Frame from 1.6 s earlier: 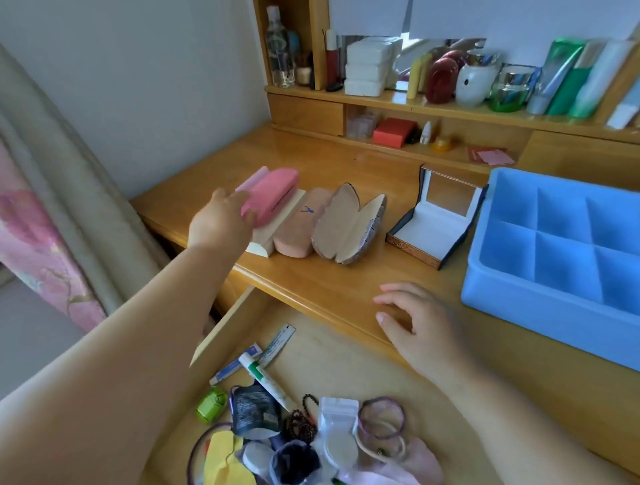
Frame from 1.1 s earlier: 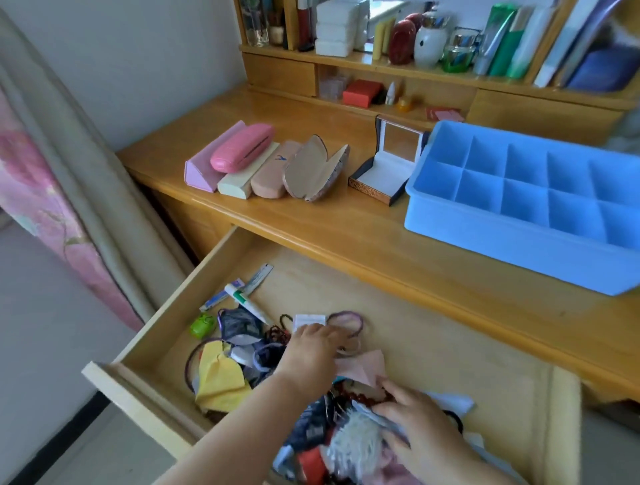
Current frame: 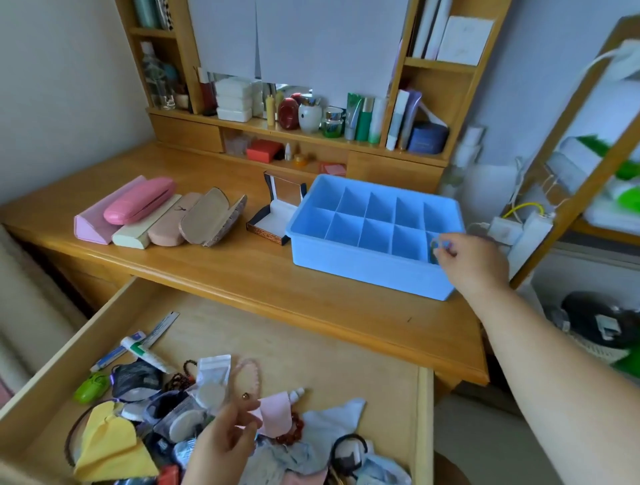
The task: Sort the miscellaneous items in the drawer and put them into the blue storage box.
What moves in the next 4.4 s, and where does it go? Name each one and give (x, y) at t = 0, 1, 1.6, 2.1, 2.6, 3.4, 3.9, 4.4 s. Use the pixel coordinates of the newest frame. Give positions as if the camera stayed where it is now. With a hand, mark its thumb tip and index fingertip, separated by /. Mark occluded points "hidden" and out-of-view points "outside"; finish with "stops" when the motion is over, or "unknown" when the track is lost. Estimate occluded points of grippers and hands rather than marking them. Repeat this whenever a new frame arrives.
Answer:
light blue cleaning cloth: (328, 428) (328, 428) (340, 409) (322, 422) (285, 336) (233, 215) (263, 241) (263, 241)
pink cleaning cloth: (303, 479) (303, 479) outside (324, 465) (338, 418) (230, 228) (269, 267) (269, 267)
pink cleaning cloth: (272, 413) (272, 413) (272, 413) (272, 413) (298, 387) (203, 222) (244, 279) (244, 279)
pale blue cleaning cloth: (383, 470) (383, 470) (383, 470) (383, 470) (383, 470) (383, 470) (383, 470) (369, 441)
black elastic hair ties: (349, 453) (349, 453) (349, 453) (349, 453) (349, 453) (349, 453) (361, 463) (368, 404)
left hand: (249, 429)/(260, 401) (301, 449)/(300, 435) (302, 483)/(310, 459) (308, 411)/(317, 412) (282, 392)/(286, 397) (227, 238)/(227, 222) (223, 382)/(240, 371) (225, 437)/(241, 426)
right hand: (442, 241)/(440, 232) (426, 300)/(428, 282) (348, 400)/(347, 419) (334, 431)/(332, 449) (342, 401)/(336, 402) (331, 415)/(325, 402) (362, 437)/(351, 432) (370, 402)/(374, 400)

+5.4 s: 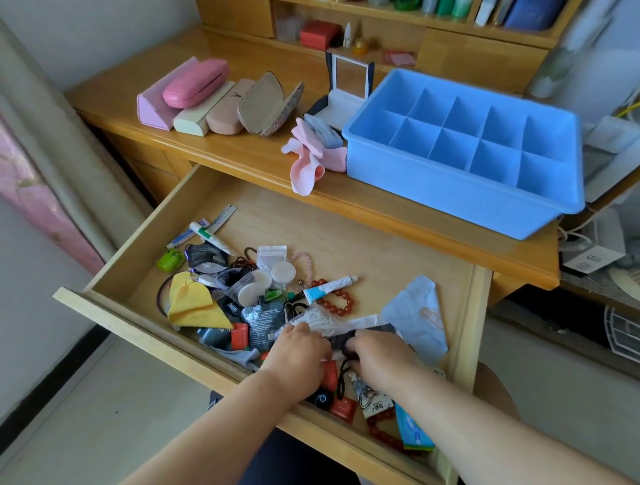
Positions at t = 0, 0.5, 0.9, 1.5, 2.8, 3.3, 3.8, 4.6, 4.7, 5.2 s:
pale blue cleaning cloth: (418, 315) (418, 315) (418, 315) (402, 328) (276, 300) (321, 310) (325, 239) (329, 137) stops
yellow cleaning cloth: (194, 304) (194, 304) (194, 304) (194, 304) (232, 275) (318, 278) (315, 259) (322, 128) (317, 133) (317, 133)
grey-blue cleaning cloth: (238, 356) (238, 356) (238, 356) (238, 356) (238, 356) (258, 313) (284, 256) (308, 128) (297, 126) (286, 136)
black elastic hair ties: (349, 350) (515, 152) (522, 189) (522, 189) (522, 189) (522, 189) (522, 189) (522, 189) (522, 189) hidden
left hand: (321, 353)/(332, 349) (328, 343)/(340, 340) (330, 335)/(344, 334) (306, 334)/(319, 329) (237, 274)/(240, 277) (238, 348)/(238, 344) (292, 269)/(292, 268) (301, 127)/(312, 126) (304, 140)/(313, 141) (208, 282)/(207, 270)
right hand: (359, 353)/(345, 351) (517, 157)/(526, 168) (545, 157)/(537, 171) (420, 320)/(408, 324) (286, 289)/(291, 273) (328, 281)/(317, 286) (308, 275)/(301, 261) (360, 215)/(359, 204) (359, 213)/(359, 204) (307, 318)/(302, 311)

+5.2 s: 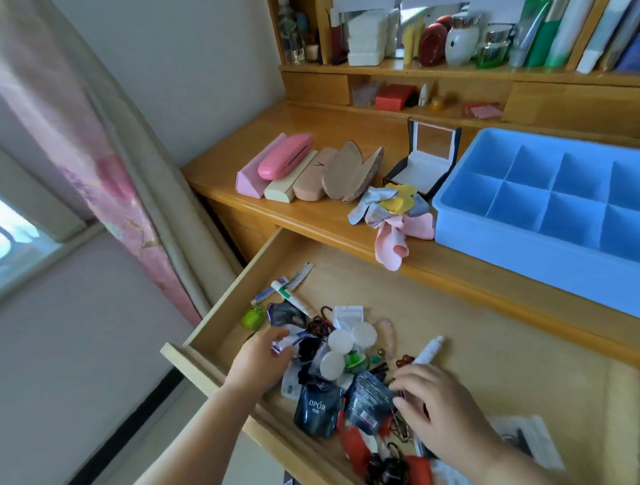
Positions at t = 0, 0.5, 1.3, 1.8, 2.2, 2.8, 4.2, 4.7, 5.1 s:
black scrunchie with lilac band: (307, 347) (312, 346) outside outside outside outside stops
black and silver figure keychain: (386, 467) (386, 467) (386, 467) (386, 467) (386, 467) (397, 465) (600, 247) (584, 229) (558, 236)
left hand: (289, 346)/(287, 333) (294, 353)/(295, 349) (324, 377)/(329, 372) (314, 371)/(323, 364) (319, 375)/(330, 372) (403, 484)/(412, 449) (393, 408)/(396, 362) (382, 408)/(389, 372) (383, 412)/(393, 382)
right hand: (394, 404)/(388, 395) (381, 384)/(373, 372) outside outside outside (499, 399)/(485, 384) (558, 263)/(574, 222) (565, 226)/(557, 208) (598, 234)/outside

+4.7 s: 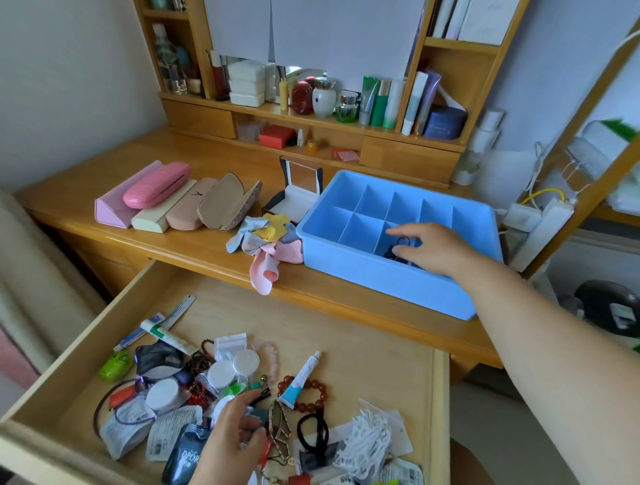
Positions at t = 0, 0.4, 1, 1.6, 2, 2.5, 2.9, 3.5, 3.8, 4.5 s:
black and silver figure keychain: (402, 249) (387, 254) stops
metal hair clips: (279, 433) (279, 433) (279, 433) (279, 433) (279, 433) (279, 433) (317, 395) (418, 240) (421, 247) (427, 267)
knotted black hair tie: (313, 433) (313, 433) (313, 433) (313, 433) (313, 433) (313, 433) (313, 433) (313, 433) (313, 433) (344, 410)
left hand: (260, 435)/(266, 396) (262, 439)/(271, 405) (271, 441)/(272, 400) (270, 432)/(273, 397) (259, 437)/(280, 420) (271, 447)/(281, 400) (304, 432)/(314, 385) (252, 430)/(265, 407) (261, 437)/(280, 421) (316, 434)/(332, 409)
right hand: (392, 247)/(388, 234) (403, 252)/(443, 284) (534, 159)/(472, 211) (439, 257)/(485, 274) (429, 260)/(463, 282) (305, 471)/(307, 454) (306, 385)/(302, 378) (421, 237)/(427, 248) (406, 241)/(410, 242) (342, 405)/(336, 401)

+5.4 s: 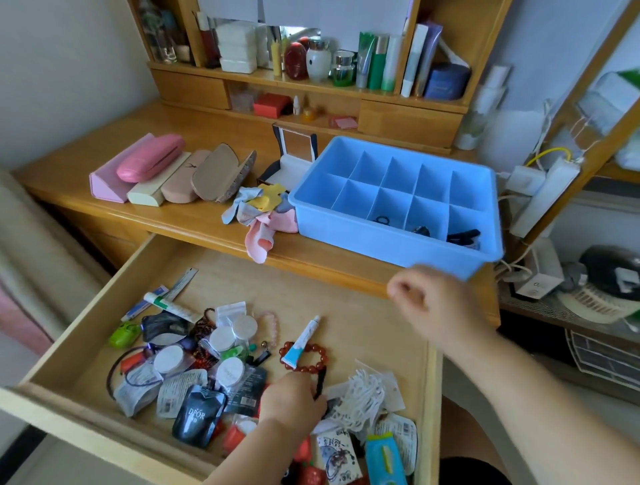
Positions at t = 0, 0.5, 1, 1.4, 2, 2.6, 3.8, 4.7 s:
dark brown hair clip: (320, 382) (327, 384) (358, 339) hidden hidden hidden hidden hidden
clear packet of black hairpins: (335, 402) (335, 402) (335, 402) (335, 402) (337, 382) (320, 325) (335, 319) (392, 267)
left hand: (321, 391)/(313, 399) (320, 392)/(314, 394) (335, 359)/(341, 365) (302, 379)/(315, 368) (315, 386)/(315, 382) (284, 336)/(294, 332) (302, 330)/(319, 329) (353, 344)/(368, 304)
right hand: (392, 286)/(386, 290) (343, 413)/(338, 399) (355, 329)/(352, 346) (452, 219)/(459, 261) (348, 385)/(342, 346) (352, 306)/(368, 278) (357, 314)/(356, 286) (397, 251)/(396, 277)

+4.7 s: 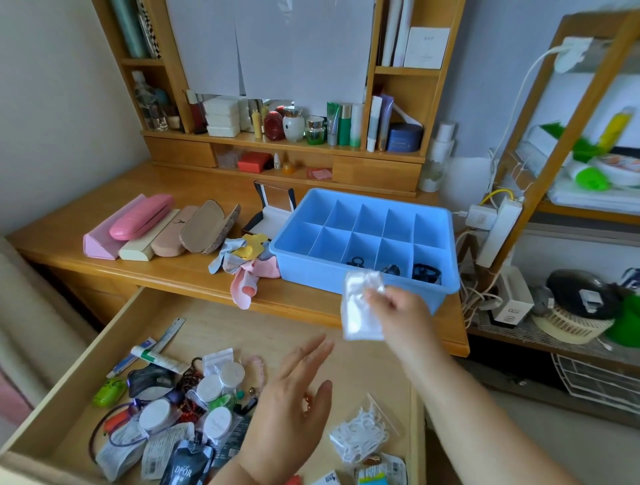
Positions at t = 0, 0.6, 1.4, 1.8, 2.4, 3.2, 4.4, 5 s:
clear packet of black hairpins: (362, 305) (382, 251) (383, 264) (397, 251) (393, 255) (387, 259) hidden (380, 258)
bag of white floss picks: (360, 433) (360, 433) (360, 433) (360, 433) (360, 433) (360, 433) (330, 235) (286, 234)
left hand: (330, 381)/(340, 341) (268, 443)/(266, 439) (280, 420)/(272, 444) (293, 403)/(304, 386) (408, 265)/(399, 277) (328, 301)/(340, 292) (242, 421)/(247, 404) (236, 424)/(251, 414)
right hand: (365, 290)/(366, 314) (394, 232)/(389, 228) (389, 253)/(384, 252) (403, 227)/(390, 230) (396, 240)/(392, 231) (380, 250)/(391, 251) (333, 242)/(329, 242) (295, 254)/(288, 238)

